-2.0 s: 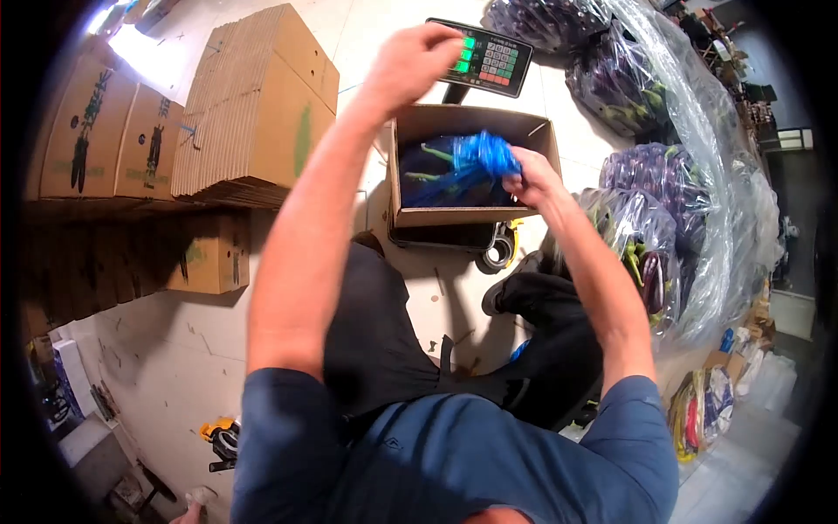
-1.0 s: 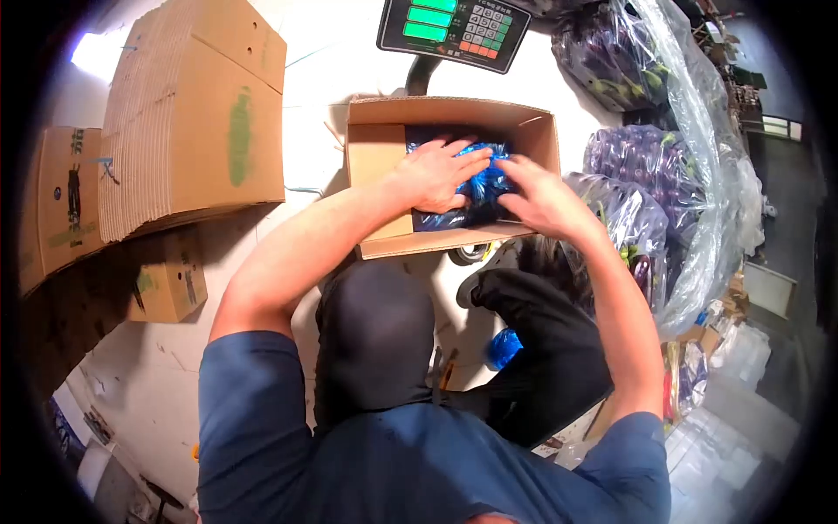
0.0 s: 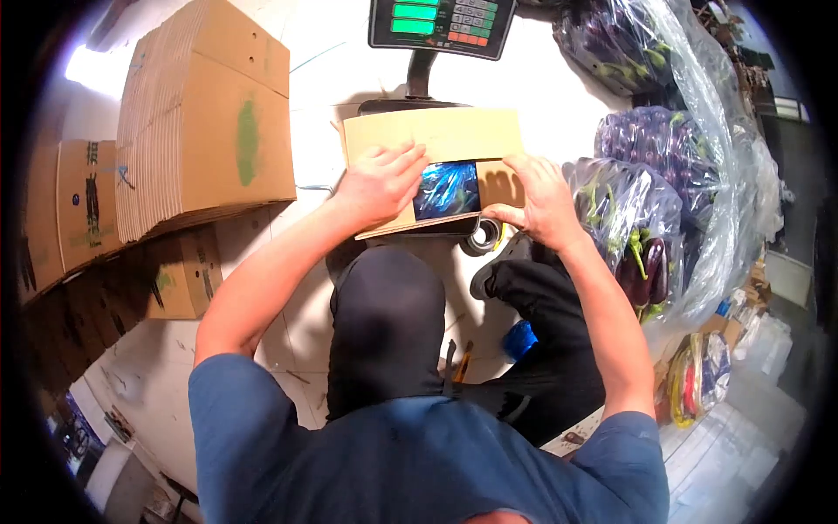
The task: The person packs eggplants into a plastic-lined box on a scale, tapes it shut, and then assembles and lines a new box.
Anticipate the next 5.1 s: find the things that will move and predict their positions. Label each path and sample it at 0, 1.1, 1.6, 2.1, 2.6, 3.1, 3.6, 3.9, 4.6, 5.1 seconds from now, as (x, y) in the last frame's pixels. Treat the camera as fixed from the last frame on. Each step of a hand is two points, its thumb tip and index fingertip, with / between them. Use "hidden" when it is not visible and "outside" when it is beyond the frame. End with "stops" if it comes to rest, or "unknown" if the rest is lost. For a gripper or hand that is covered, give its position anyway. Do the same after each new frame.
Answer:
yellow tape dispenser: (487, 236) (487, 236) (521, 203) (525, 177) (506, 160) (474, 145) (474, 151) (473, 151) (474, 154) (407, 148)
left hand: (415, 174)/(427, 154) (371, 142)/(354, 115) (369, 137)/(350, 115) (370, 143)/(348, 111) (369, 144)/(353, 112) (364, 144)/(351, 112) (426, 122)/(441, 138) (424, 128)/(435, 129) (255, 105)/(266, 116) (289, 136)/(298, 141)
right hand: (484, 216)/(509, 155) (516, 196)/(521, 201) (513, 210)/(521, 208) (503, 188)/(528, 163) (500, 181)/(523, 157) (493, 181)/(510, 143) (499, 191)/(508, 149) (498, 193)/(509, 145) (512, 193)/(517, 152) (489, 182)/(490, 143)

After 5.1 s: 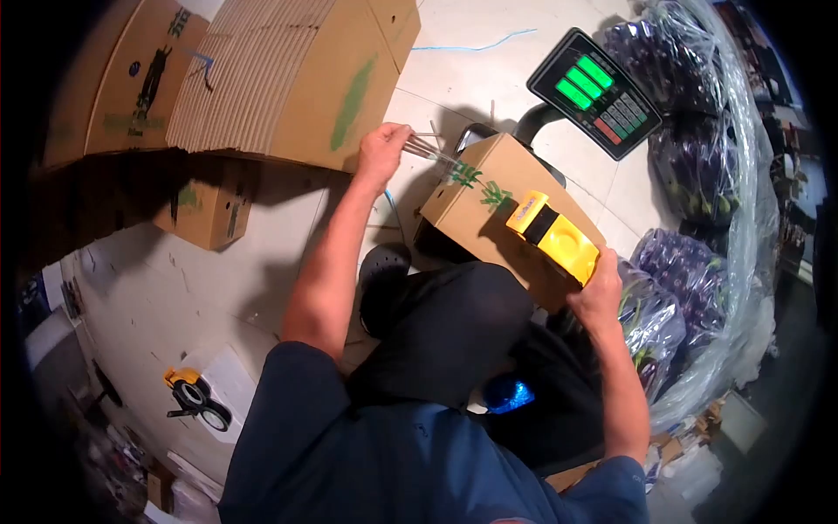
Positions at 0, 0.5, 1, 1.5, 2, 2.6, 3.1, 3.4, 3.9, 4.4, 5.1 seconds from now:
cardboard box of eggplants with green print: (504, 216) (511, 217) (510, 219) (516, 222) (530, 226) (520, 224) (511, 216) (513, 218) (518, 224) (567, 260) (568, 259)
yellow tape dispenser: (553, 237) (548, 236) (552, 236) (560, 240) (626, 305) (592, 288) (595, 293) (598, 295) (558, 277) (582, 281) (598, 297)
left hand: (408, 126)/(412, 135) (436, 174)/(429, 178) (459, 144)/(464, 145) (476, 226)/(524, 158) (481, 229)/(522, 165) (557, 280)/(581, 226) (582, 300)/(610, 268) (583, 299)/(611, 267) (585, 300)/(612, 271) (601, 275)/(618, 257) (601, 280)/(615, 254)
right hand: (572, 274)/(593, 247) (569, 273)/(592, 245) (575, 270)/(592, 245) (582, 288)/(596, 252) (638, 334)/(652, 312) (581, 296)/(599, 284) (570, 293)/(590, 268) (573, 296)/(582, 271) (554, 273)/(556, 259) (555, 275)/(557, 266) (570, 283)/(569, 271)

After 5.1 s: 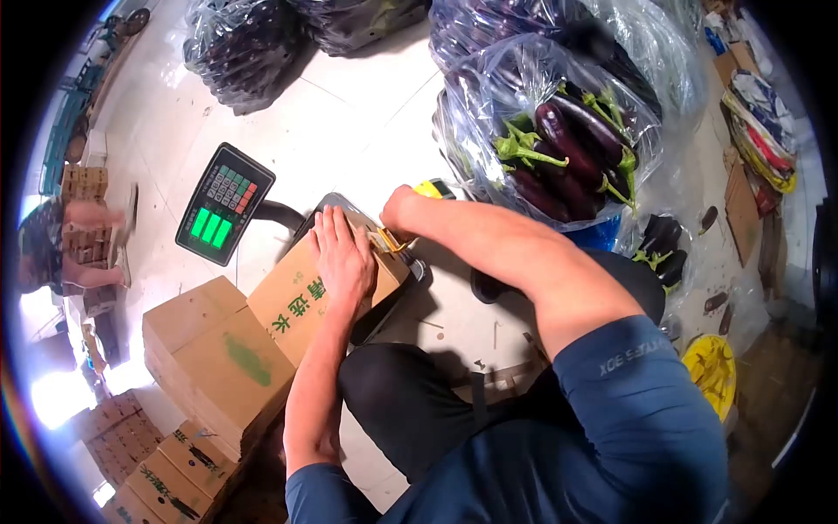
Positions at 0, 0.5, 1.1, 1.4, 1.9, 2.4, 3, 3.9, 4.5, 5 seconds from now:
cardboard box of eggplants with green print: (321, 282) (324, 284) (336, 289) (297, 317) (298, 285) (310, 272) (305, 273) (303, 280) (300, 279) (297, 307)
yellow tape dispenser: (427, 194) (361, 141) (395, 203) (325, 217) (410, 240) (393, 224) (375, 213) (395, 310) (387, 300) (374, 251)
left hand: (360, 231)/(336, 210) (251, 305)/(253, 296) (273, 306)/(287, 291) (259, 343)/(269, 329) (253, 294)/(228, 280) (246, 278)/(236, 265) (250, 273)/(238, 266) (244, 280)/(234, 274) (244, 288)/(237, 287) (268, 330)/(272, 329)
right hand: (403, 230)/(397, 223) (364, 141)/(366, 135) (388, 210)/(379, 213) (331, 225)/(305, 229) (421, 246)/(416, 241) (402, 224)/(382, 207) (379, 210)/(354, 209) (397, 321)/(407, 277) (385, 309)/(393, 273) (376, 258)/(359, 232)

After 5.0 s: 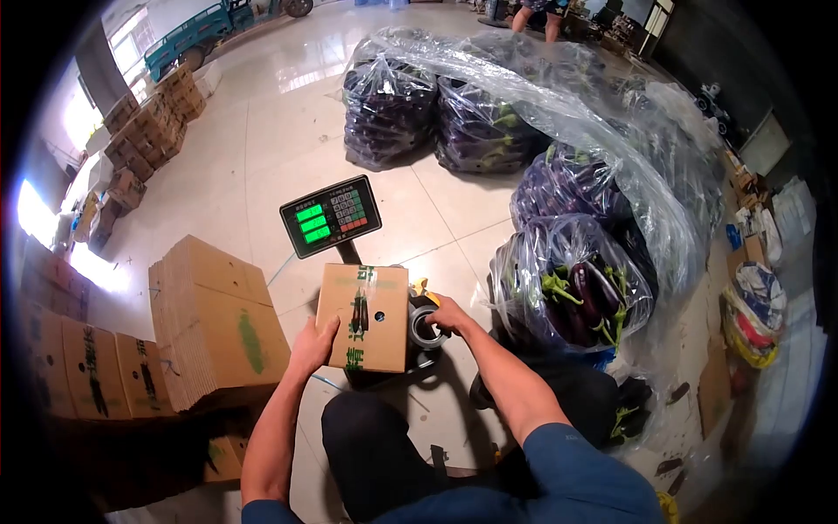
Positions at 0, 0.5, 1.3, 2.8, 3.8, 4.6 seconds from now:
yellow tape dispenser: (426, 317) (424, 316) (435, 350) (450, 369) (443, 405) (441, 393)
left hand: (335, 317)/(324, 323) (337, 323)/(331, 328) (380, 367)/(395, 381) (332, 287)/(321, 277) (337, 331)/(340, 344) (357, 350)/(361, 354)
right hand: (427, 321)/(421, 299) (430, 322)/(419, 303) (437, 354)/(439, 329) (457, 373)/(440, 347) (446, 407)/(434, 377) (440, 394)/(435, 375)

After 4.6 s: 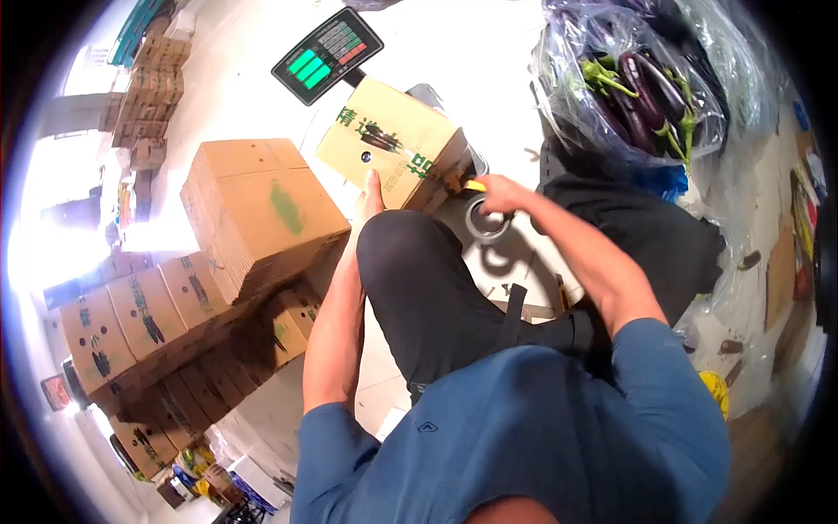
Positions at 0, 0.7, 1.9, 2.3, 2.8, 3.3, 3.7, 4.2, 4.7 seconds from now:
cardboard box of eggplants with green print: (390, 144) (387, 144) (413, 131) (399, 190) (315, 286) (281, 302) stops
yellow tape dispenser: (484, 211) (488, 192) hidden hidden hidden hidden hidden hidden hidden
left hand: (371, 172)/(385, 179) (371, 171)/(380, 180) (369, 164)/(367, 150) (355, 240)/(371, 225) (280, 373)/(289, 367) (288, 342)/(287, 327) (286, 339)/(285, 323) (250, 348)/(250, 351) (248, 346)/(248, 352)
right hand: (483, 212)/(475, 191) (481, 202)/(477, 197) (465, 88)/(473, 108) (446, 157)/(461, 152) (342, 283)/(341, 277) (353, 173)/(357, 168) (449, 121)/(448, 120) (486, 136)/(482, 130) (485, 150)/(480, 141)

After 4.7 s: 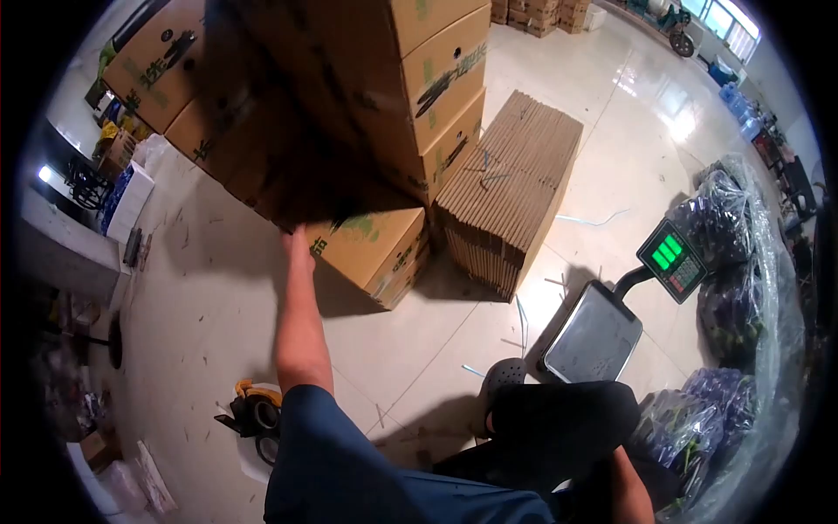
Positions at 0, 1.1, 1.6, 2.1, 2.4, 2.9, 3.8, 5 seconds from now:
empty folding cardboard box: (550, 216) (550, 216) (549, 217) (558, 226) (562, 284) (580, 341) (614, 331) (643, 334)
left hand: (303, 218)/(291, 215) (550, 285)/(550, 239) (542, 273)/(543, 233) (524, 307)/(523, 283) (486, 371)/(496, 353) (511, 338)/(530, 324) (624, 303)/(593, 267) (668, 282)/(662, 262)
right hand: (599, 418)/(601, 407) (650, 451)/(657, 438) (657, 455)/(666, 442) (654, 454)/(663, 440) (655, 446)/(665, 429) (671, 396)/(679, 381) (697, 381)/(690, 388) (722, 335)/(717, 331)

